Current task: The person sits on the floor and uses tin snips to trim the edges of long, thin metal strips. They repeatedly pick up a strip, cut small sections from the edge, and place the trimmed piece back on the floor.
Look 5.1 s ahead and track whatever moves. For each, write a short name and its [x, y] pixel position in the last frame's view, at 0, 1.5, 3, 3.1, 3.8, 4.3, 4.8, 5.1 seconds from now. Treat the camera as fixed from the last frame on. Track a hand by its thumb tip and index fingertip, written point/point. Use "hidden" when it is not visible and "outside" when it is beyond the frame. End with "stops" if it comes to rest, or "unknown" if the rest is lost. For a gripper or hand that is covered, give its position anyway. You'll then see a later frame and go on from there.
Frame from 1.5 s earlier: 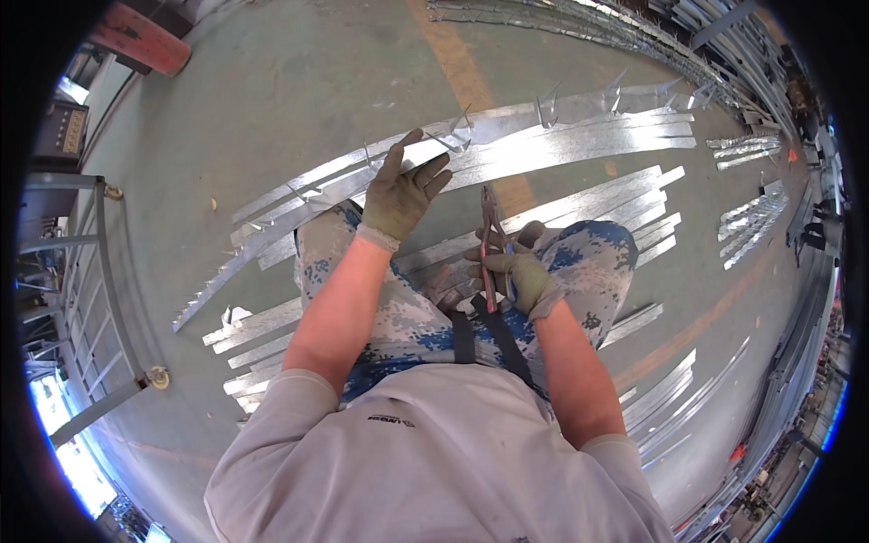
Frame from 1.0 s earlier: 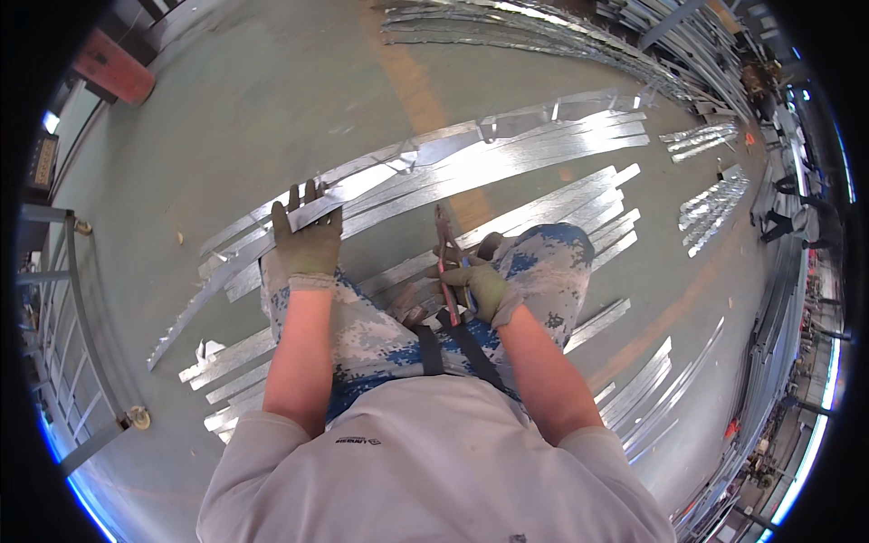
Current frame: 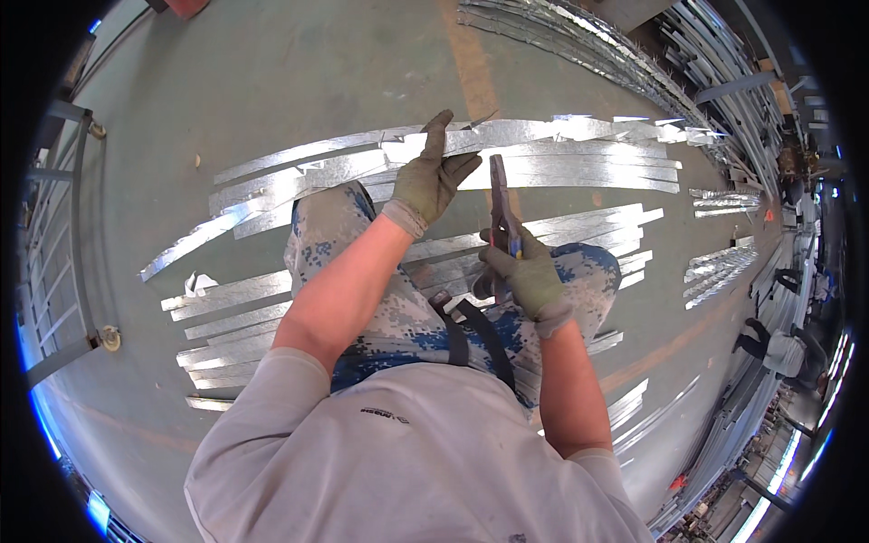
pliers-style snips with red and blue handles: [502, 217] [497, 215] [499, 204] [502, 199] [514, 224] [486, 214] stops
left hand: [432, 126]/[447, 116] [443, 133]/[455, 127] [433, 136]/[450, 149] [425, 133]/[443, 141] stops
right hand: [487, 253]/[492, 223] [482, 252]/[496, 202] [507, 232]/[523, 192] [511, 229]/[527, 188] [511, 263]/[521, 219] [481, 252]/[486, 214] [472, 244]/[478, 220] [476, 242]/[482, 217]

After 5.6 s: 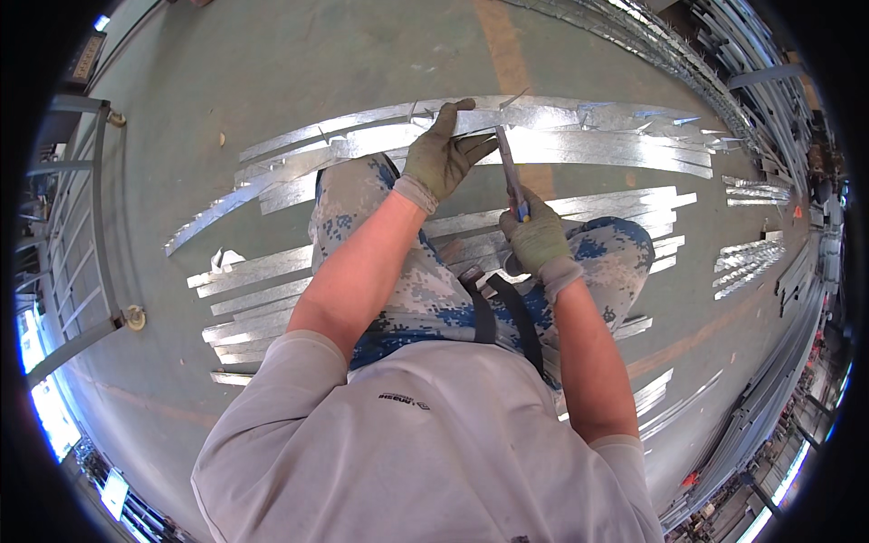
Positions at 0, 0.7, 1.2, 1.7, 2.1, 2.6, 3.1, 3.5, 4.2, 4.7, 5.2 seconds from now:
long notched metal strip: [470, 121] [471, 126] [472, 126] [470, 121] [472, 124] [481, 123] [497, 83] [488, 46] [485, 109] [483, 72] [510, 80]
pliers-style snips with red and blue handles: [513, 185] [512, 191] [513, 192] [514, 196] [511, 200] [525, 207] [565, 195] [560, 213] [522, 196] [530, 187] [544, 172]
left hand: [444, 106]/[472, 106] [446, 107]/[475, 107] [450, 108]/[474, 106] [446, 113]/[471, 104] [452, 113]/[473, 106] [386, 119]/[398, 106] [415, 85]/[433, 68] [406, 57]/[423, 37] [448, 102]/[462, 95] [483, 57]/[496, 61] [487, 65]/[504, 62]
right hand: [504, 215]/[513, 190] [501, 221]/[506, 198] [498, 225]/[497, 204] [505, 230]/[487, 203] [502, 228]/[485, 199] [520, 235]/[502, 205] [558, 224]/[540, 191] [547, 234]/[539, 202] [515, 206]/[508, 193] [518, 200]/[512, 184] [528, 198]/[531, 174]

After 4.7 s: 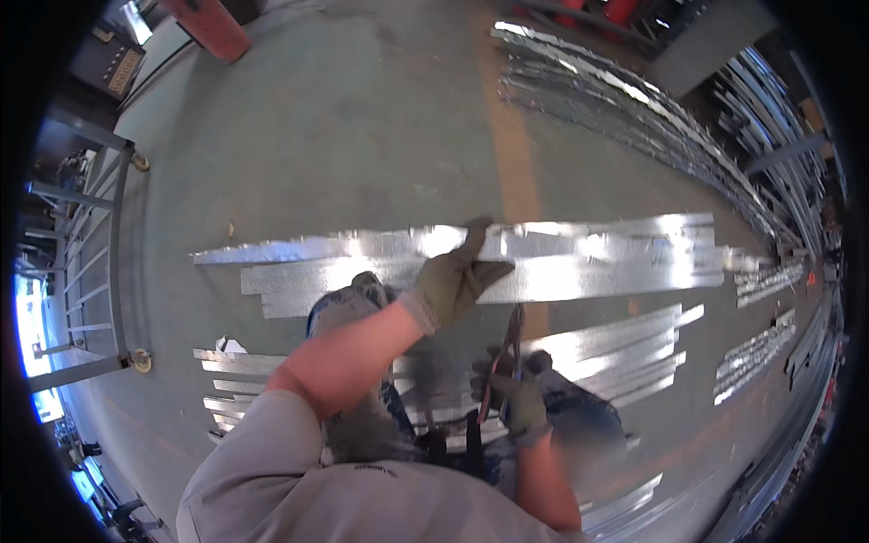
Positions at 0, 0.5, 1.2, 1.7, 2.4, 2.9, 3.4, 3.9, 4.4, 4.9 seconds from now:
long notched metal strip: [468, 243] [492, 266] [484, 272] [480, 267] [475, 266] [471, 270] [472, 263] [478, 249] [484, 257] [462, 261]
pliers-style snips with red and blue handles: [506, 360] [514, 364] [518, 352] [518, 348] [518, 351] [512, 353] [518, 336] [538, 320] [543, 328] [522, 331]
left hand: [469, 230]/[487, 223] [467, 252]/[489, 240] [478, 258]/[499, 246] [479, 255]/[500, 240] [502, 260]/[502, 286] [502, 261]/[497, 302] [505, 249]/[493, 297] [511, 238]/[507, 279] [519, 243]/[520, 274] [479, 251]/[500, 253]
right hand: [491, 376]/[491, 351] [491, 393]/[504, 359] [494, 379]/[509, 358] [491, 371]/[507, 353] [482, 381]/[502, 350] [473, 378]/[499, 347] [484, 362]/[505, 341] [521, 361]/[553, 347] [525, 366]/[567, 346] [513, 375]/[544, 350]

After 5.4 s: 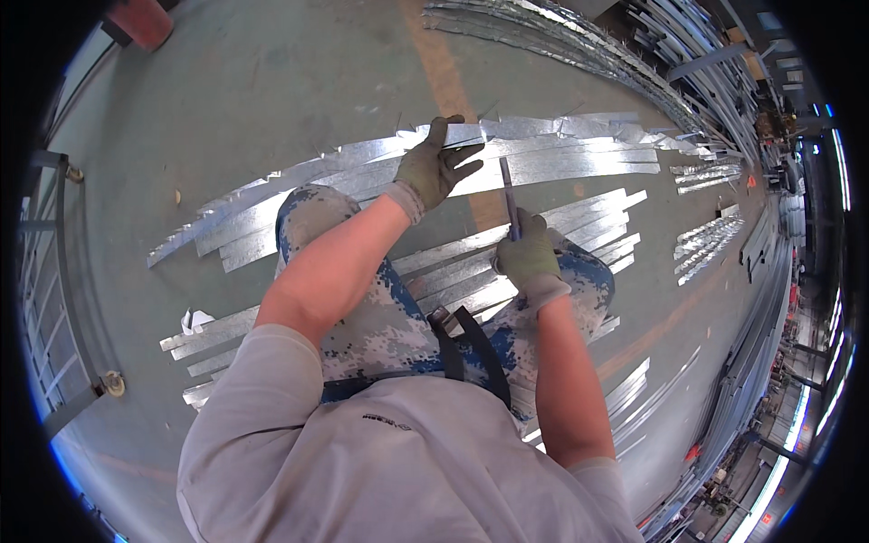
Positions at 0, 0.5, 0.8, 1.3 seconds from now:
pliers-style snips with red and blue handles: [512, 208] [490, 200] stops
right hand: [506, 240]/[515, 215] [476, 221]/[486, 202] stops

